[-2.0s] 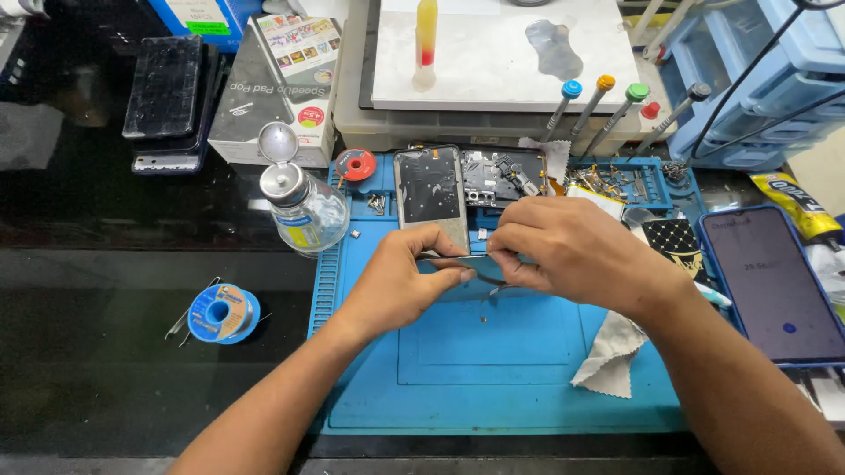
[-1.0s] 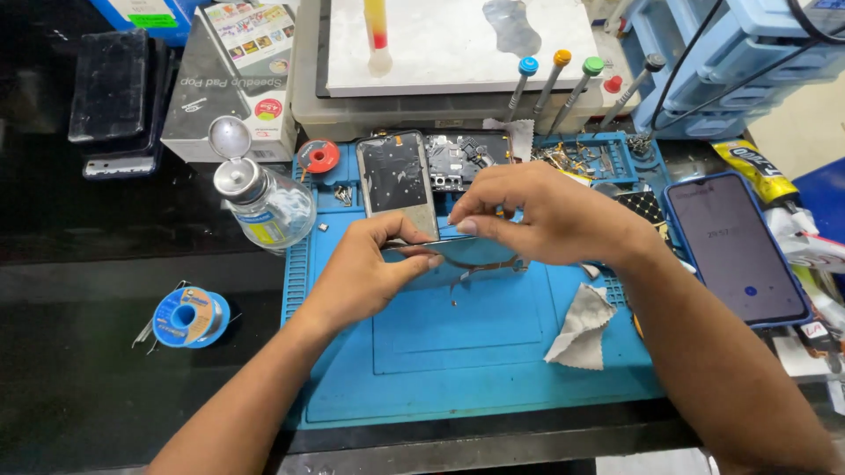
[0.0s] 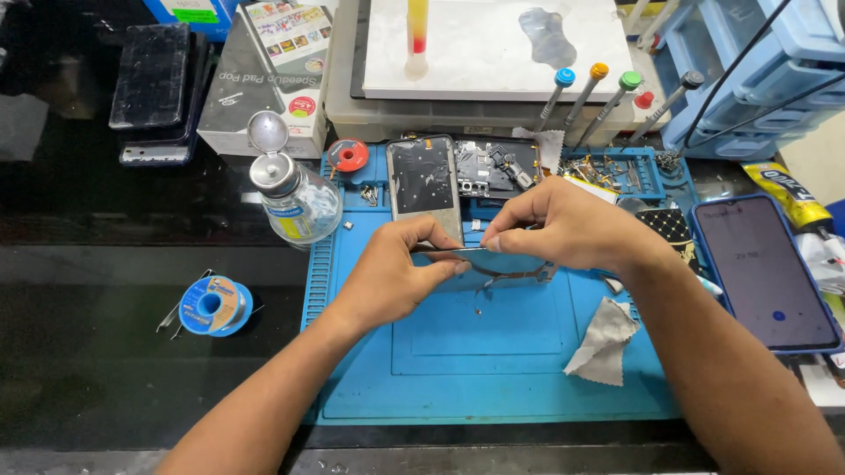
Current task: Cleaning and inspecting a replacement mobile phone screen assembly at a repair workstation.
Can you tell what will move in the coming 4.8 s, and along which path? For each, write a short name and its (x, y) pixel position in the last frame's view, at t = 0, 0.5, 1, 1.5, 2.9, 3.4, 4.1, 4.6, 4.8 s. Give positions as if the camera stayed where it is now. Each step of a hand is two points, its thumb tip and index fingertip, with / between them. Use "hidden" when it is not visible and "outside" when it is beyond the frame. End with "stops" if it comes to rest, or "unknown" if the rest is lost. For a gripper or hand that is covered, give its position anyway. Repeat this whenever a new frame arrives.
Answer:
right hand: (499, 242)/(486, 249) (487, 245)/(480, 253) (493, 242)/(486, 247) (502, 245)/(490, 244) (489, 250)/(478, 237) (494, 257)/(489, 239) (482, 257)/(475, 240) (494, 255)/(483, 235) (479, 257)/(477, 232)

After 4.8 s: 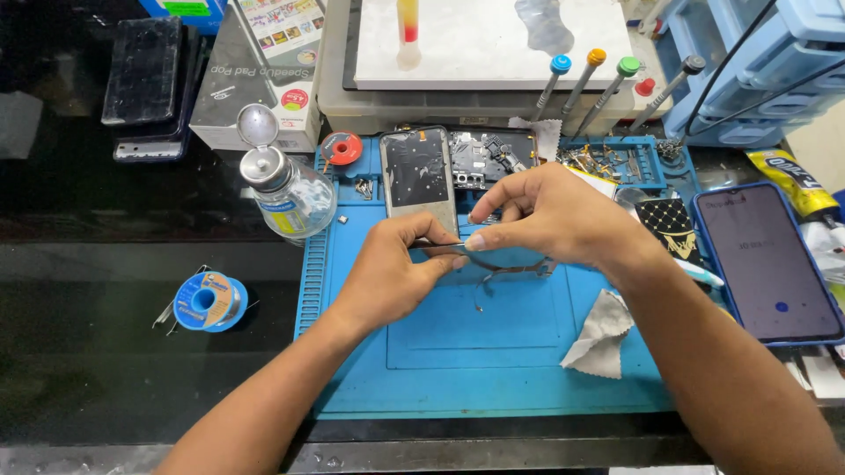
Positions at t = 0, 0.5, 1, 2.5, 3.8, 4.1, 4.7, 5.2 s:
right hand: (475, 249)/(473, 224) (474, 246)/(473, 223) (514, 242)/(483, 221) (488, 238)/(471, 212) (473, 295)/(437, 251) (547, 283)/(512, 250) (546, 294)/(511, 254) (529, 298)/(495, 255)

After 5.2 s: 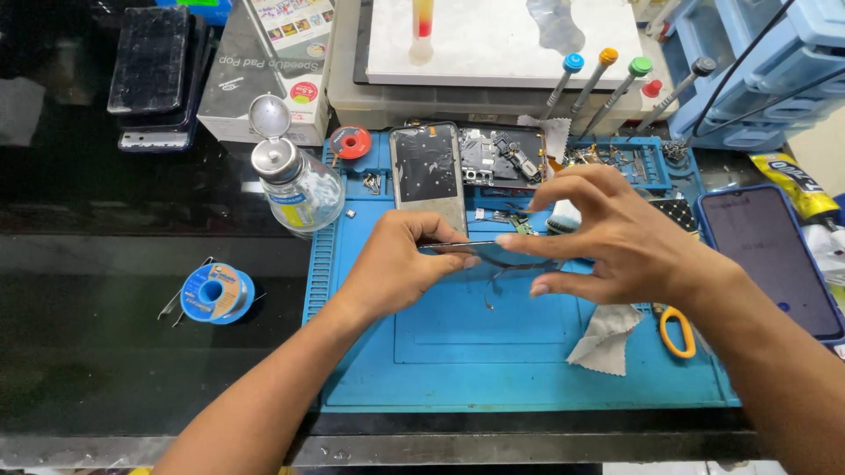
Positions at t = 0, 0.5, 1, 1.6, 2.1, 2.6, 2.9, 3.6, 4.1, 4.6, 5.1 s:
right hand: (537, 294)/(504, 252) (523, 295)/(489, 247) (537, 290)/(503, 252) (549, 252)/(531, 237) (520, 241)/(513, 247) (512, 244)/(511, 250) (496, 242)/(507, 252) (517, 232)/(508, 238) (506, 234)/(523, 236) (511, 232)/(520, 232) (519, 231)/(518, 224)

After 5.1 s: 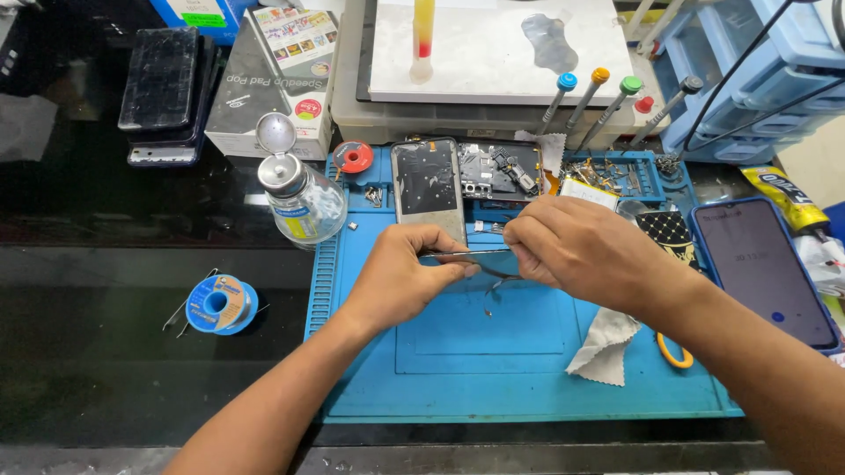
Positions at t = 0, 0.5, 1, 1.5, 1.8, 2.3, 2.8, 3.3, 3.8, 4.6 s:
right hand: (518, 243)/(517, 236) (566, 231)/(569, 235) (511, 294)/(479, 256) (511, 302)/(473, 258) (537, 307)/(500, 257) (515, 310)/(478, 257) (540, 300)/(507, 261) (511, 259)/(507, 257) (508, 256)/(523, 260) (520, 269)/(503, 249)

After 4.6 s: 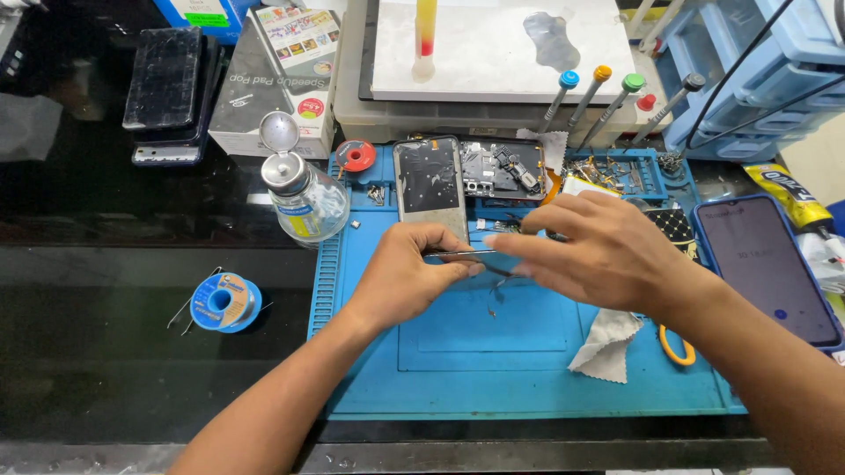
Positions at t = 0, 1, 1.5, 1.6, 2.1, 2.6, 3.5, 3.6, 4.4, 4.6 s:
left hand: (472, 268)/(477, 254) (481, 271)/(478, 265) (483, 269)/(476, 268) (483, 269)/(479, 267) (484, 269)/(476, 267) (482, 271)/(478, 265) (483, 268)/(478, 265) (483, 268)/(479, 264) (479, 280)/(477, 275) (482, 280)/(478, 275)
right hand: (522, 266)/(505, 246) (545, 301)/(512, 257) (529, 306)/(493, 257) (526, 303)/(490, 257) (511, 254)/(511, 249) (501, 253)/(528, 259) (553, 245)/(585, 250) (555, 249)/(572, 245) (573, 272)/(560, 256) (573, 277)/(557, 260)

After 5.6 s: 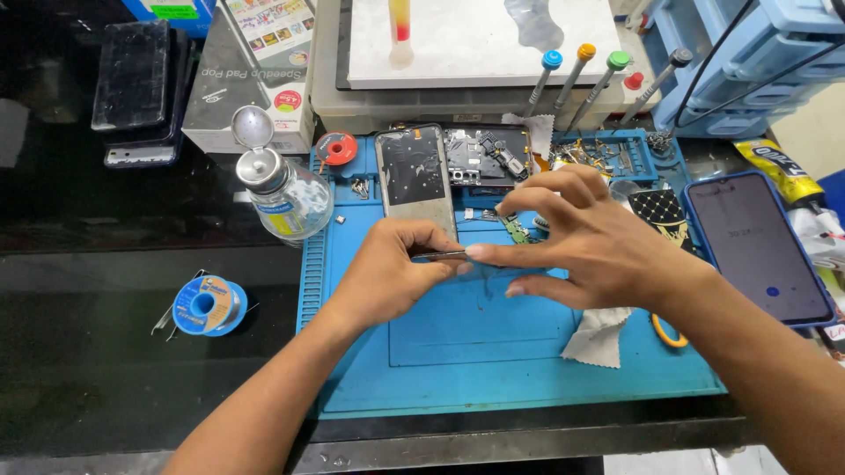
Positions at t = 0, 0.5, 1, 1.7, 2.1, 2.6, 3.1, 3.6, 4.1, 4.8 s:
thin glossy phone screen assembly: (482, 265) (484, 262) (498, 259) (501, 266) (499, 260) stops
metal tweezers: hidden hidden (682, 304) (682, 304) (676, 285) (670, 264) (593, 243) (584, 241) stops
right hand: (510, 289)/(476, 258) (524, 288)/(498, 257) (627, 231)/(654, 235) (659, 263)/(660, 237) (663, 265)/(648, 225) (690, 283)/(666, 249) (590, 257)/(583, 238) (589, 254)/(585, 238) (586, 256)/(580, 235) (582, 252)/(573, 233)

